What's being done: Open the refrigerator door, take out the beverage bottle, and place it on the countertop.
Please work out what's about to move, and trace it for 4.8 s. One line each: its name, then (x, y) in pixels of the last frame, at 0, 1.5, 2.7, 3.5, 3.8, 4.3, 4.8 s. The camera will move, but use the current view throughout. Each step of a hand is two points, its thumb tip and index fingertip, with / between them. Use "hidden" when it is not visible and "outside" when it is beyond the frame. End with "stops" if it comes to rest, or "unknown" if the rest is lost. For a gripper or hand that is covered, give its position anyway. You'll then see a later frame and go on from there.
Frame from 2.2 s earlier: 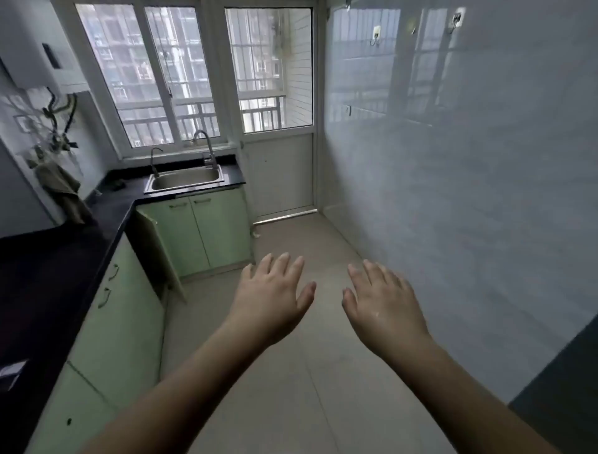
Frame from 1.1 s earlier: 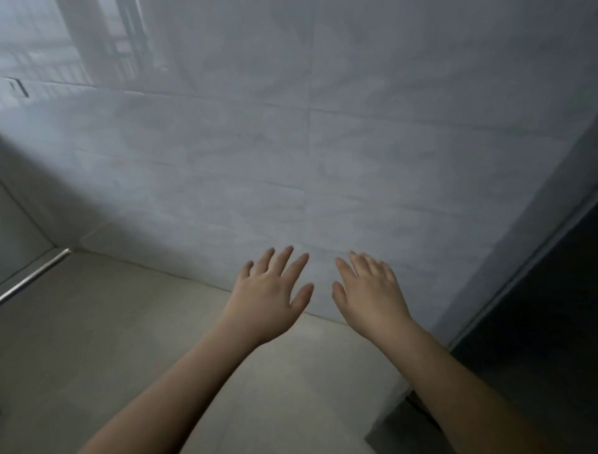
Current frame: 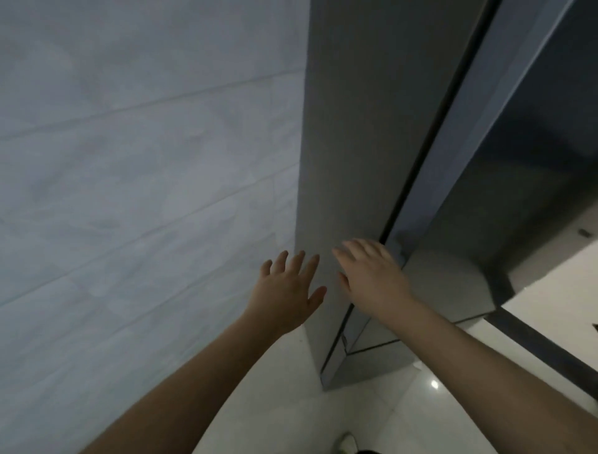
dark gray upper refrigerator door: (486, 159) outside outside outside outside stops
left hand: (326, 286)/(315, 251) (415, 406)/(409, 345) outside outside outside (538, 256)/(533, 213) (504, 189)/(501, 154)
right hand: (343, 279)/(340, 255) (464, 355)/(453, 343) outside outside outside outside (548, 213)/(556, 182)

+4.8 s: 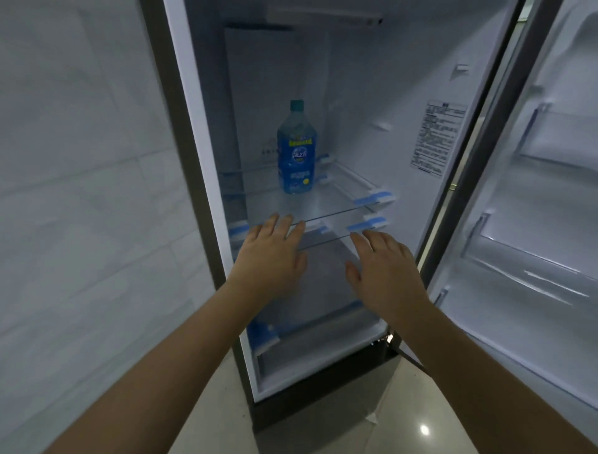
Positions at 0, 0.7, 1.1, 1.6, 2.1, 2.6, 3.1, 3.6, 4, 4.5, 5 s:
blue beverage bottle: (297, 150) (297, 150) (297, 150) (298, 149) (300, 151) (324, 152) (340, 173) (350, 204) (397, 258) outside hidden
left hand: (304, 245)/(302, 212) (320, 190)/(307, 166) (307, 170)/(283, 155) (312, 150)/(273, 135) (314, 147)/(297, 139) (339, 149)/(317, 138) (351, 171)/(337, 158) (355, 211)/(343, 185) (400, 272)/(397, 231) outside unknown
right hand: (347, 260)/(354, 230) (339, 196)/(339, 176) (328, 181)/(334, 160) (313, 169)/(312, 156) (318, 166)/(309, 162) (341, 168)/(335, 170) (359, 193)/(346, 197) (372, 227)/(356, 227) (418, 300)/(397, 293) outside unknown

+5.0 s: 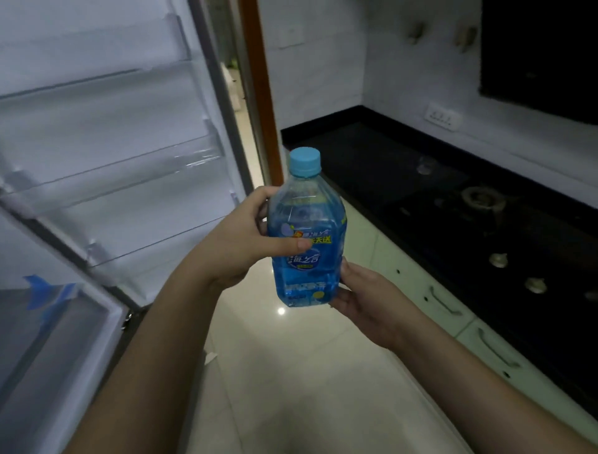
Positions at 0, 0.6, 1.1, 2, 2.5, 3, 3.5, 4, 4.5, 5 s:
blue beverage bottle: (306, 232) (452, 242) outside outside outside outside outside outside stops
left hand: (304, 244)/(297, 203) (453, 250)/(459, 209) outside outside outside outside outside outside outside outside
right hand: (331, 258)/(310, 258) (472, 272)/(455, 261) outside outside outside outside outside outside outside outside

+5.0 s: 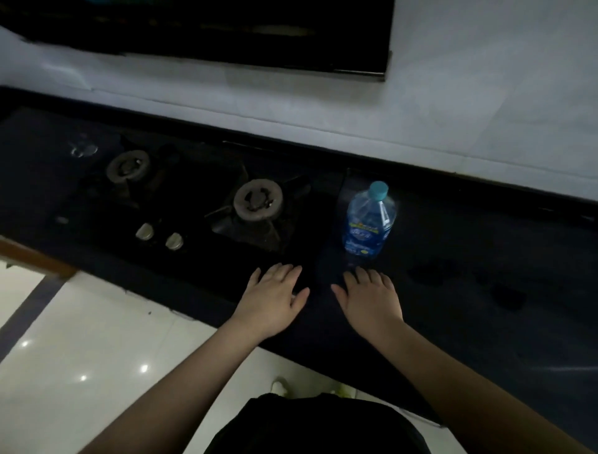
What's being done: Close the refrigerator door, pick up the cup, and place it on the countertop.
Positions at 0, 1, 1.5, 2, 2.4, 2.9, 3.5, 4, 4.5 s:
left hand: (307, 287)/(300, 262) outside/(42, 451) outside outside outside outside outside outside outside
right hand: (335, 283)/(347, 270) outside/(99, 412) outside outside outside outside outside outside outside

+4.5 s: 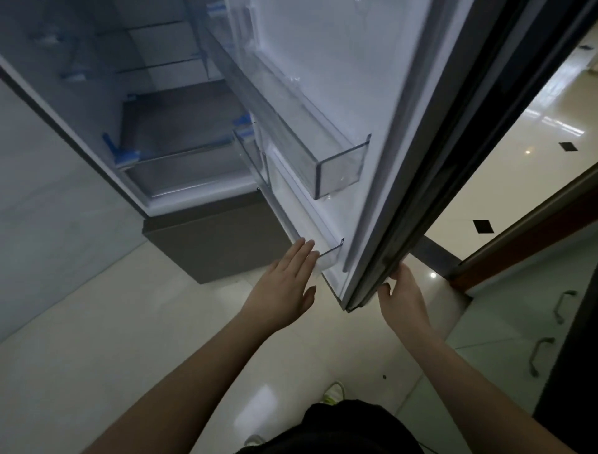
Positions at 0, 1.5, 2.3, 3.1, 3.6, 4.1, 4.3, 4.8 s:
dark gray upper refrigerator door: (346, 131) (93, 84) (47, 26) outside stops
left hand: (312, 289)/(311, 251) (78, 252)/(16, 211) (49, 174)/(13, 139) (41, 137)/(19, 108) (76, 160)/(81, 153) (124, 170)/(138, 160) (146, 168)/(168, 155) (270, 226)/(290, 200)
right hand: (382, 281)/(386, 266) (116, 223)/(98, 180) (105, 172)/(74, 132) (91, 147)/(85, 115) (110, 157)/(120, 139) (143, 173)/(159, 157) (174, 180)/(191, 163) (288, 234)/(319, 226)

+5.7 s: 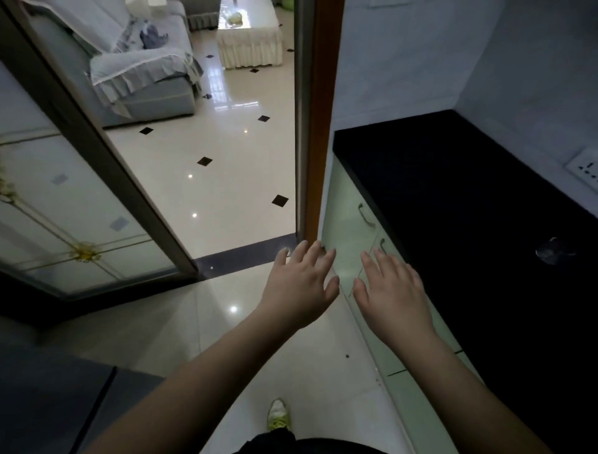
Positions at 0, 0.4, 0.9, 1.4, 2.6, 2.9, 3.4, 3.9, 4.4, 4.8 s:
small clear glass cup: (553, 251) (553, 251) (553, 251) (553, 251) (553, 251) (555, 250) (550, 252) (557, 249) (572, 238) (573, 231)
left hand: (339, 273)/(333, 241) (375, 238)/(377, 215) (451, 219)/(446, 212) (502, 215)/(516, 206) (546, 253)/(545, 252) (550, 254)/(546, 254) (538, 251)/(535, 257) (547, 238)/(546, 243) (557, 219)/(557, 223) (561, 205)/(564, 207)
right hand: (357, 275)/(365, 246) (395, 237)/(405, 222) (475, 223)/(482, 222) (523, 219)/(543, 219) (571, 254)/(590, 244) (566, 254)/(585, 241) (563, 260)/(577, 249) (585, 251)/(586, 250) outside/(584, 233) outside/(585, 232)

